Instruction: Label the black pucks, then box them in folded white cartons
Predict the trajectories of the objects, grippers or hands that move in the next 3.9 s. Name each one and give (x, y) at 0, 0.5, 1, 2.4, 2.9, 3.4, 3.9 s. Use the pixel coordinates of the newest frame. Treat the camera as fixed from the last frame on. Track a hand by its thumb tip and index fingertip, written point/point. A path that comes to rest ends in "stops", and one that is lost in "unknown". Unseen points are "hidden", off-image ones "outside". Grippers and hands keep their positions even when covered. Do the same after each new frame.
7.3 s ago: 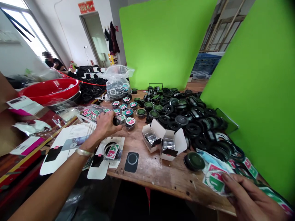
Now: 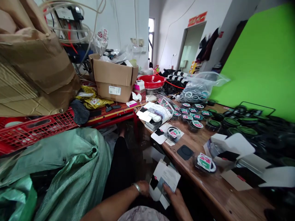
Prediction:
white folding carton: (164, 182) (166, 181) (180, 179) (188, 168) (182, 162) (177, 157) (182, 170)
right hand: (164, 182)/(162, 182) (165, 181)/(163, 182) (187, 189)/(180, 170) (197, 193)/(204, 199) unknown

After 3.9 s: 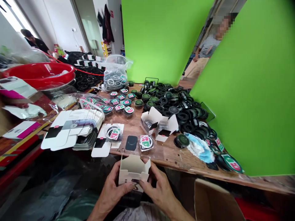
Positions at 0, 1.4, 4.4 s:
red and green label: (146, 142) (146, 142) (149, 180)
black puck in clear wrapper: (146, 144) (146, 144) (151, 176)
white folding carton: (134, 174) (145, 184) (134, 185)
left hand: (133, 183)/(128, 163) (145, 181)/(147, 174) (131, 203)/(131, 166)
right hand: (141, 181)/(140, 159) (152, 186)/(146, 181) (156, 201)/(141, 189)

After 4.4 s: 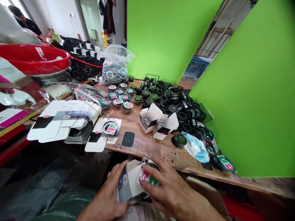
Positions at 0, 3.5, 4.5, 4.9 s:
white folding carton: (131, 182) (156, 117) stops
white folding carton: hidden (109, 141) (141, 181) (147, 183)
left hand: (126, 200)/(127, 162) (91, 141)/(92, 137) (134, 175)/(135, 177) (134, 179)/(130, 183)
right hand: (154, 199)/(139, 187) (144, 160)/(143, 148) (146, 162)/(148, 156) (150, 170)/(151, 176)

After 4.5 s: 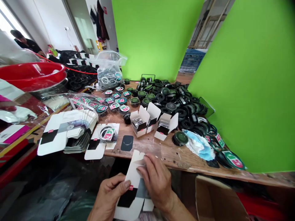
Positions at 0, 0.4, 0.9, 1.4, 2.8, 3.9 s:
white folding carton: (137, 187) (145, 189) (140, 185) (134, 181) (143, 187) (151, 189)
left hand: (131, 181)/(133, 183) (131, 186)/(128, 190) (38, 129)/(38, 134) outside/(130, 156) (139, 182)/(141, 174) (142, 172)/(146, 171)
right hand: (142, 166)/(144, 160) (147, 175)/(149, 181) unknown

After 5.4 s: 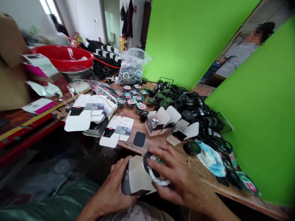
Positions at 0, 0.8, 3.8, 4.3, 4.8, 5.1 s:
labelled black puck in clear wrapper: (157, 168) (148, 183) hidden hidden hidden hidden
white folding carton: (137, 177) (145, 186) (147, 125) stops
white folding carton: (84, 111) (84, 111) (146, 184) (148, 169) (148, 173) (150, 184)
left hand: (131, 189)/(132, 157) (141, 198)/(142, 168) (147, 217)/(160, 167) (155, 187)/(153, 151) (161, 185)/(150, 166) (149, 177)/(151, 172)
right hand: (158, 181)/(149, 162) (153, 187)/(148, 171) (167, 184)/(156, 183) (172, 172)/(166, 176) (164, 166)/(165, 152) (169, 175)/(161, 162)

